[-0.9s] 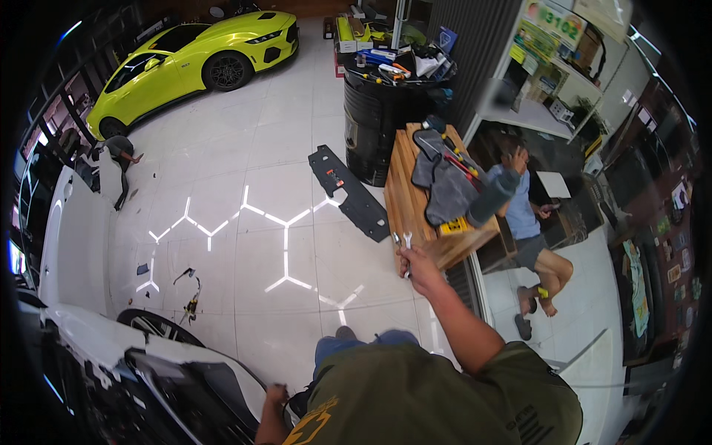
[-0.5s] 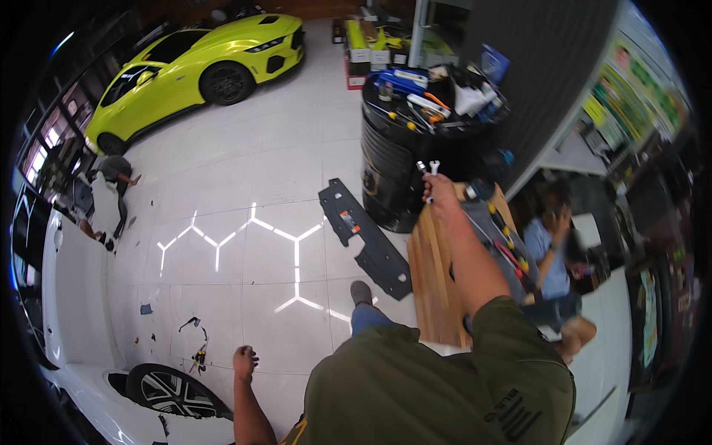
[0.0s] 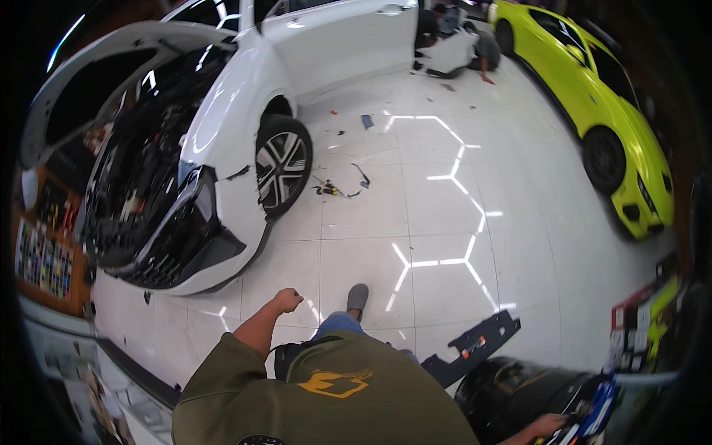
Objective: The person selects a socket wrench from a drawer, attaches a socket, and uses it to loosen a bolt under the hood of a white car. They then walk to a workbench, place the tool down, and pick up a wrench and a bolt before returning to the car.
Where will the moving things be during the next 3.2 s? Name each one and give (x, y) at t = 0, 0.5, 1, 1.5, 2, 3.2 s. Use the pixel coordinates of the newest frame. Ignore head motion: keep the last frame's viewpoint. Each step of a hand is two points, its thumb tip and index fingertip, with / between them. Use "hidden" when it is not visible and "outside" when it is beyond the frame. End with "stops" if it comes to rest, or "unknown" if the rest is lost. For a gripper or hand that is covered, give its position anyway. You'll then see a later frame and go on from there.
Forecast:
silver wrenches: (443, 331) (375, 175) (277, 123) (267, 149) hidden (304, 151)
left hand: (296, 300)/(291, 301) (289, 263)/(288, 267) (278, 174)/(267, 175) (271, 163)/(267, 167) (269, 176)/(265, 180) (265, 175)/(255, 179)
right hand: (558, 397)/(561, 395) (377, 179)/(375, 178) (285, 119)/(279, 123) (269, 143)/(268, 149) (263, 151)/(264, 156) (307, 147)/(306, 153)

